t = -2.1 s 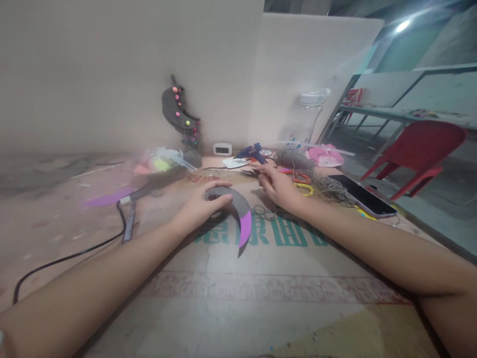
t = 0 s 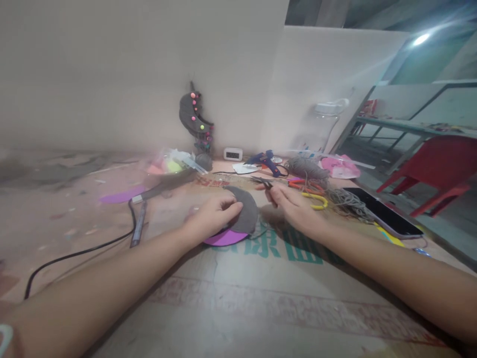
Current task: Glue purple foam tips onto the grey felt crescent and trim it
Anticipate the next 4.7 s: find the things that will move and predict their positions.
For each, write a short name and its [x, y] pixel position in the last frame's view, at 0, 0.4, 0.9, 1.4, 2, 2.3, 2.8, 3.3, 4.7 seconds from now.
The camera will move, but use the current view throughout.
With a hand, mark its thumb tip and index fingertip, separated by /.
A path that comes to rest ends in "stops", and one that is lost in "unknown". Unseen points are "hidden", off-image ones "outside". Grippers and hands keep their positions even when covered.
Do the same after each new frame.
grey and purple crescent: [247, 216] [247, 227] stops
small metal thread snips: [268, 188] [254, 206] stops
left hand: [243, 203]/[232, 219] [247, 212]/[236, 225] [247, 215]/[236, 227] [246, 218]/[236, 228] stops
right hand: [268, 191]/[256, 192] [259, 210]/[249, 198] [260, 208]/[252, 203] [259, 209]/[252, 205] [261, 209]/[254, 202] [261, 209]/[254, 203] [261, 209]/[253, 205] stops

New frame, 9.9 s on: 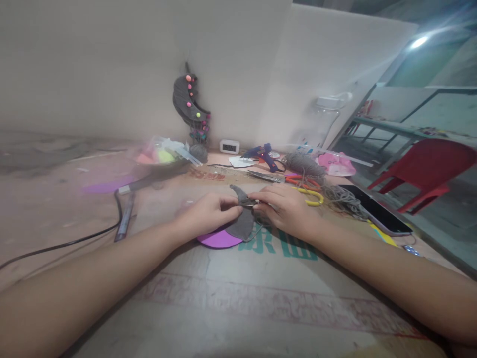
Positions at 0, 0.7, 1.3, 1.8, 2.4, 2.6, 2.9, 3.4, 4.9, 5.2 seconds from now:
grey and purple crescent: [244, 223] [246, 223] [243, 195] [239, 185] [238, 184] [238, 184] [236, 182] [240, 185] [241, 192] [239, 190]
small metal thread snips: [251, 202] [252, 200] [262, 186] stops
left hand: [242, 209]/[238, 222] [244, 210]/[239, 221] [237, 187]/[230, 196] [242, 194]/[229, 205] [241, 193]/[227, 204] [241, 194]/[227, 204] [240, 190]/[226, 202] [242, 192]/[234, 205] [245, 202]/[232, 216] [240, 197]/[228, 211]
right hand: [256, 204]/[250, 199] [258, 202]/[250, 195] [250, 204]/[251, 210] [246, 210]/[246, 206] [250, 203]/[248, 205] [252, 201]/[249, 204] [251, 213]/[247, 215] [246, 210]/[247, 200] [254, 196]/[253, 210] [265, 185]/[255, 182]

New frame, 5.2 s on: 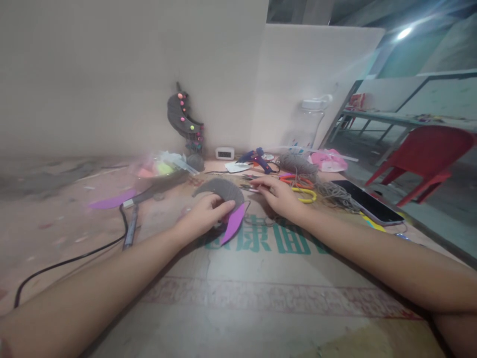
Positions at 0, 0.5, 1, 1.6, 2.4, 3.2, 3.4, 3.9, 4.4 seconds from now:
small metal thread snips: [253, 189] [253, 192] [252, 182] [246, 202] stops
right hand: [258, 187]/[248, 185] [257, 193]/[250, 189] [261, 192]/[248, 183] [254, 201]/[245, 198] stops

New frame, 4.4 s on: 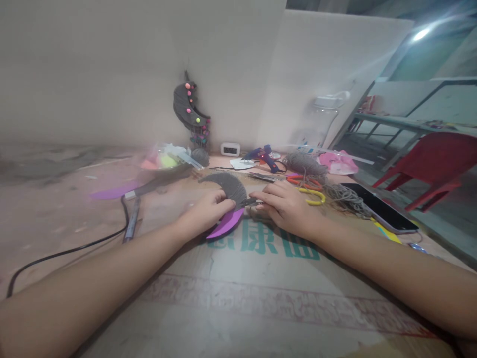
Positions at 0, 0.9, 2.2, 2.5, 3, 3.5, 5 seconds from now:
small metal thread snips: [253, 203] [255, 199] [252, 202] [252, 202] [252, 202] [252, 202] [259, 185]
right hand: [260, 203]/[252, 198] [261, 202]/[252, 196] [260, 203]/[252, 198] [260, 203]/[251, 198] [261, 202]/[251, 199] [261, 204]/[251, 198] [265, 192]/[254, 180]

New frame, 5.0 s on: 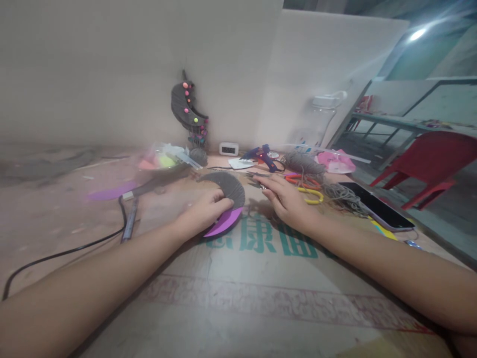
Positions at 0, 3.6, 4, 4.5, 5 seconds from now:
grey and purple crescent: [236, 192] [225, 184] stops
blue hot glue gun: [261, 153] [276, 201] stops
left hand: [232, 201]/[227, 209] [228, 183]/[224, 188] stops
right hand: [264, 191]/[252, 179] [265, 209]/[276, 211] stops

